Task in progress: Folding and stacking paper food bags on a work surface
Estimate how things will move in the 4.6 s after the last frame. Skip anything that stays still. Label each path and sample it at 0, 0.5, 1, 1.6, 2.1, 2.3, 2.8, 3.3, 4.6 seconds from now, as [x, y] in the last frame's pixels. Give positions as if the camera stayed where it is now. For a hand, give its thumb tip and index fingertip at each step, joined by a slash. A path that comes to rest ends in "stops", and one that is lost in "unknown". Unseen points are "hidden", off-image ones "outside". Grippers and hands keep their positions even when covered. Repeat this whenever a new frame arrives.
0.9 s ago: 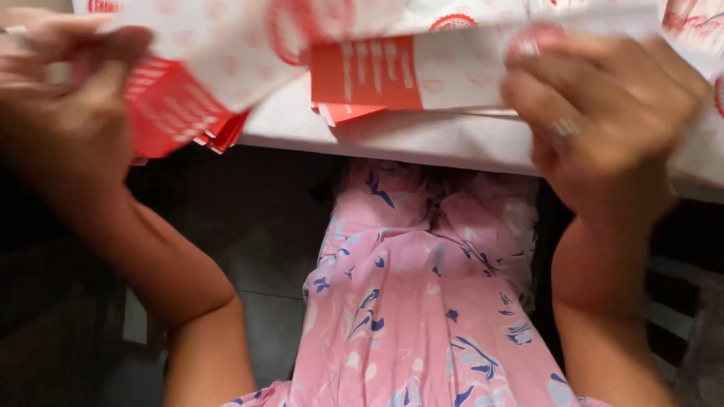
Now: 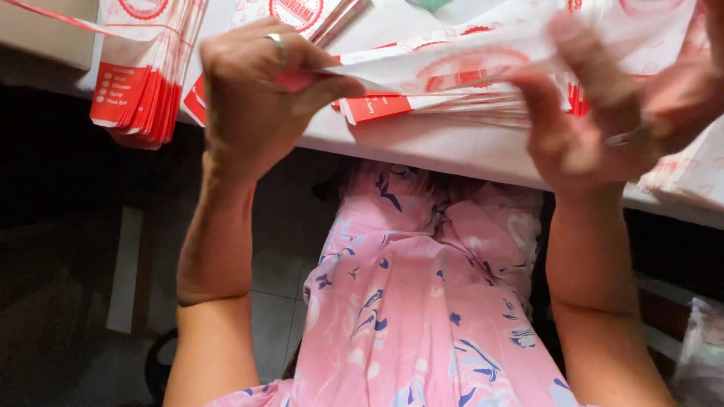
red and white shawarma paper bag: [475, 62] [506, 48] [472, 56] [442, 63] [461, 59] [461, 59] [461, 59] [489, 64] hidden
red and white shawarma paper bag: [498, 112] [492, 127] hidden hidden hidden hidden hidden hidden hidden
red and white shawarma paper bag: hidden [267, 40] [267, 40] [267, 40] [292, 33] [310, 13] [502, 121] [511, 243] [498, 162]
left hand: [371, 82]/[333, 75] [402, 32]/[377, 40] [403, 91]/[385, 97] [302, 54]/[254, 23] [270, 28]/[269, 21] [294, 34]/[283, 28] [414, 98]/[397, 90] [431, 10]/[416, 12] [455, 103]/[444, 101]
right hand: [523, 76]/[560, 35] [547, 131]/[556, 144] unknown

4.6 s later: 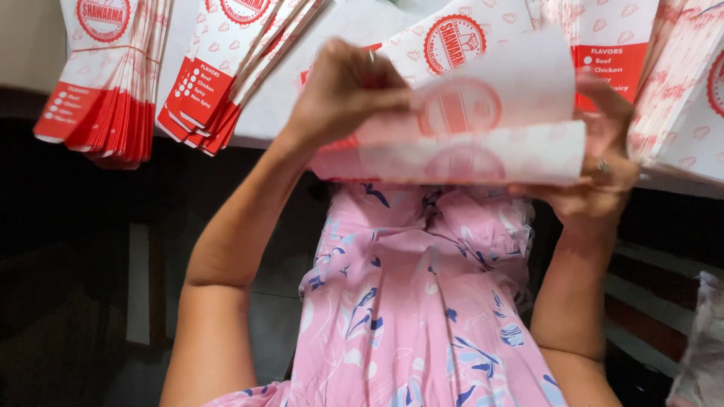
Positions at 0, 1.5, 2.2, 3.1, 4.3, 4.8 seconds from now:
red and white shawarma paper bag: [458, 161] [454, 179] [458, 201] [461, 163] [454, 183] [479, 204]
red and white shawarma paper bag: [441, 47] [477, 136] hidden hidden hidden hidden
red and white shawarma paper bag: hidden [433, 61] [433, 58] [462, 103] hidden hidden
red and white shawarma paper bag: hidden hidden hidden [431, 51] [472, 141] hidden
left hand: [416, 101]/[404, 101] [439, 147]/[414, 138] [422, 84]/[418, 81] [413, 104]/[402, 102] [431, 155]/[416, 144] [388, 27]/[378, 30]
right hand: [530, 172]/[575, 116] [519, 170]/[589, 129] [547, 177]/[547, 173] [535, 183]/[559, 166] [518, 166]/[593, 136] [611, 203]/[582, 189]

